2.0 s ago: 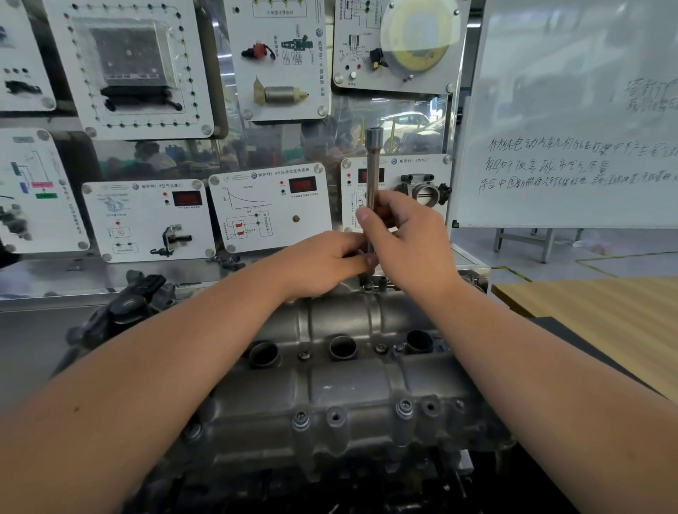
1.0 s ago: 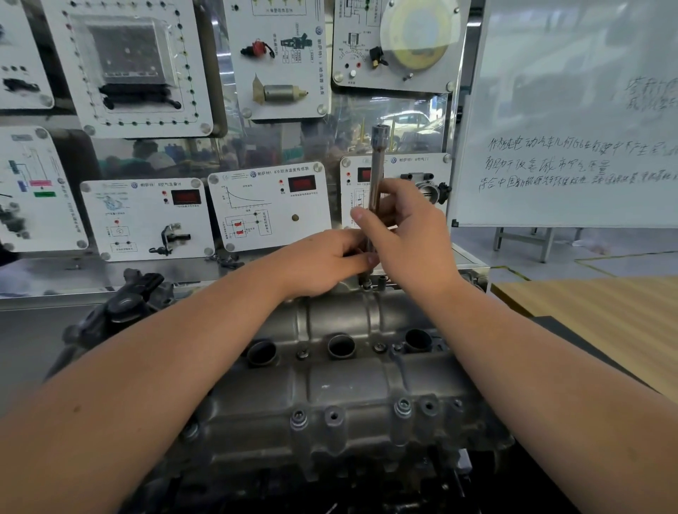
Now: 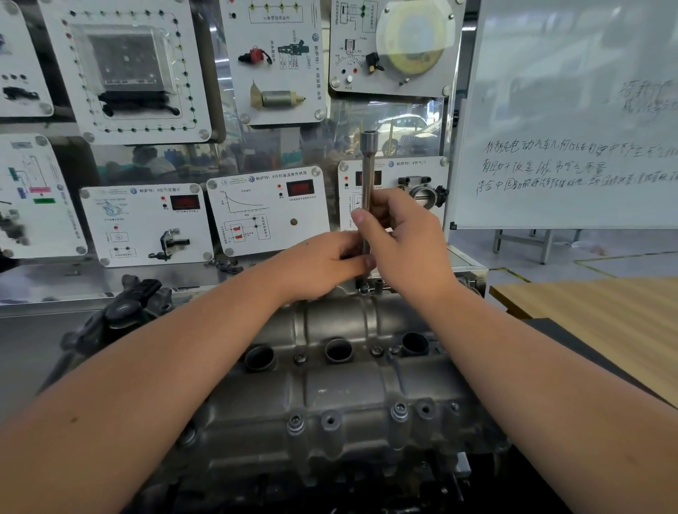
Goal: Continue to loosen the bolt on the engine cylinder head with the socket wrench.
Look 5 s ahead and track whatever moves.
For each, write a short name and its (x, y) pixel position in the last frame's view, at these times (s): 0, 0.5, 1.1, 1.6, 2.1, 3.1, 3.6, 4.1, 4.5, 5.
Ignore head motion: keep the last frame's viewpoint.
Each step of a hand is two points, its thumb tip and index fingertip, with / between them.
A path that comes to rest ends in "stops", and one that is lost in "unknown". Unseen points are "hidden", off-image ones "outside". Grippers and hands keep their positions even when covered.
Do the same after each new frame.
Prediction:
right hand: (359, 210)/(360, 197) (359, 209)/(358, 200) (358, 210)/(360, 218) (359, 209)/(359, 196) (360, 210)/(359, 196) (358, 210)/(356, 186) (359, 208)/(352, 199) (364, 205)/(364, 208) (361, 207)/(363, 182) (362, 207)/(359, 203)

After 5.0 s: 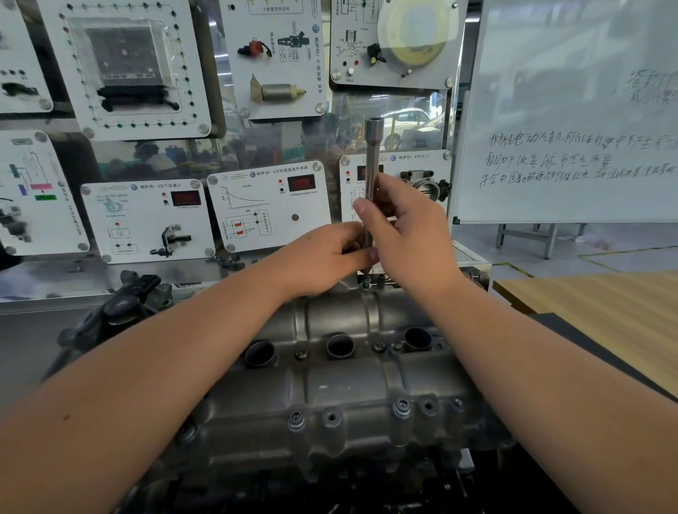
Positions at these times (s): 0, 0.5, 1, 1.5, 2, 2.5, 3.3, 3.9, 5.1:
right hand: (363, 200)/(360, 196) (364, 199)/(362, 175) (367, 198)/(362, 182) (371, 197)/(356, 185) (370, 199)/(364, 207) (369, 198)/(361, 200) (359, 199)/(364, 174) (369, 195)/(362, 205) (360, 199)/(370, 170)

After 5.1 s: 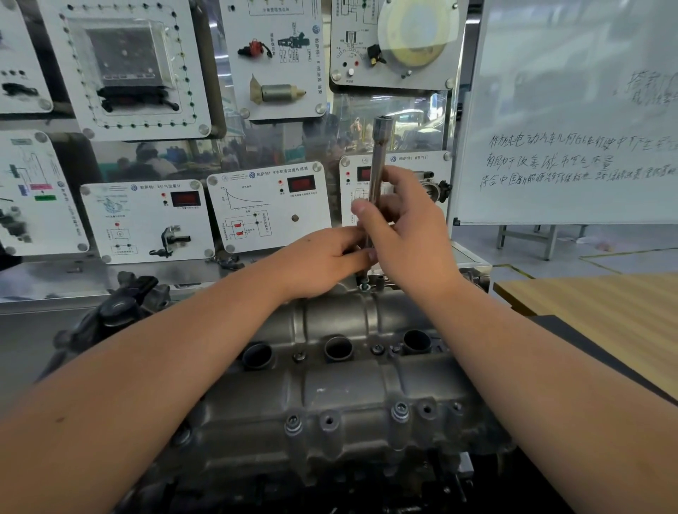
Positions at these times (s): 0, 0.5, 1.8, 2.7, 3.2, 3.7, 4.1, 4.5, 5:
right hand: (359, 200)/(369, 171) (360, 199)/(364, 178) (356, 205)/(365, 182) (356, 203)/(365, 178) (359, 202)/(367, 183) (361, 202)/(363, 185) (358, 203)/(363, 183) (359, 199)/(364, 179) (359, 202)/(364, 177)

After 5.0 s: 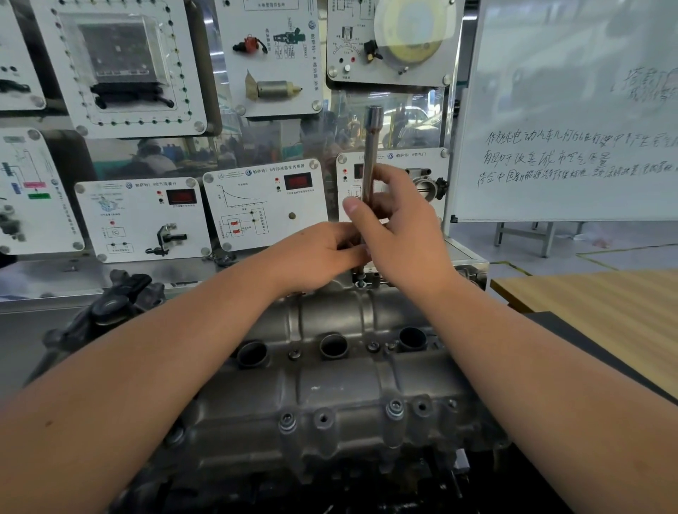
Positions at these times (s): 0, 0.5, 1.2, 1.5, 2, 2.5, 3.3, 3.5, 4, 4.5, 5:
right hand: (354, 199)/(359, 173) (351, 200)/(355, 176) (361, 194)/(354, 206) (357, 196)/(354, 198) (358, 197)/(352, 201) (357, 198)/(351, 192) (353, 200)/(350, 179) (363, 195)/(357, 183) (362, 194)/(358, 173) (357, 196)/(361, 162) (362, 195)/(366, 160)

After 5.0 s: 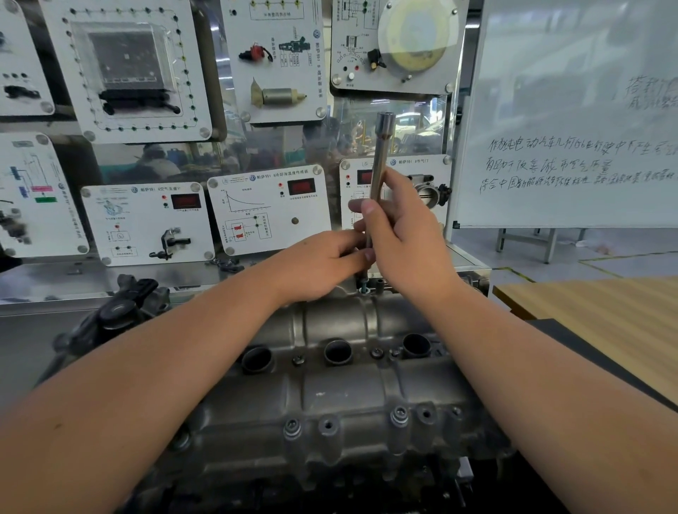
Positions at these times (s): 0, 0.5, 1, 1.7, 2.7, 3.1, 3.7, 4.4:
right hand: (367, 202)/(371, 168) (366, 204)/(359, 177) (363, 204)/(353, 190) (358, 208)/(355, 191) (359, 205)/(359, 186) (356, 207)/(361, 179) (368, 199)/(365, 201) (372, 200)/(361, 206)

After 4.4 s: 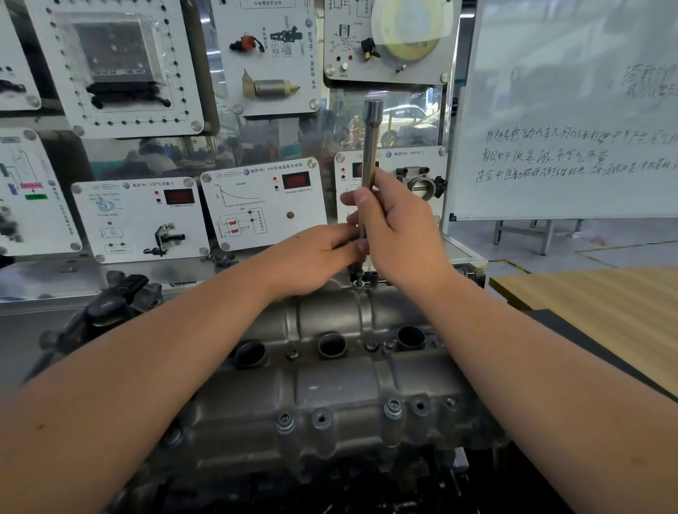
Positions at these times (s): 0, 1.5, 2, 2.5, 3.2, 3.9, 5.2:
right hand: (364, 191)/(353, 197) (359, 192)/(356, 165) (358, 191)/(364, 152) (356, 192)/(363, 154) (358, 192)/(345, 196) (355, 191)/(362, 151) (355, 192)/(339, 185)

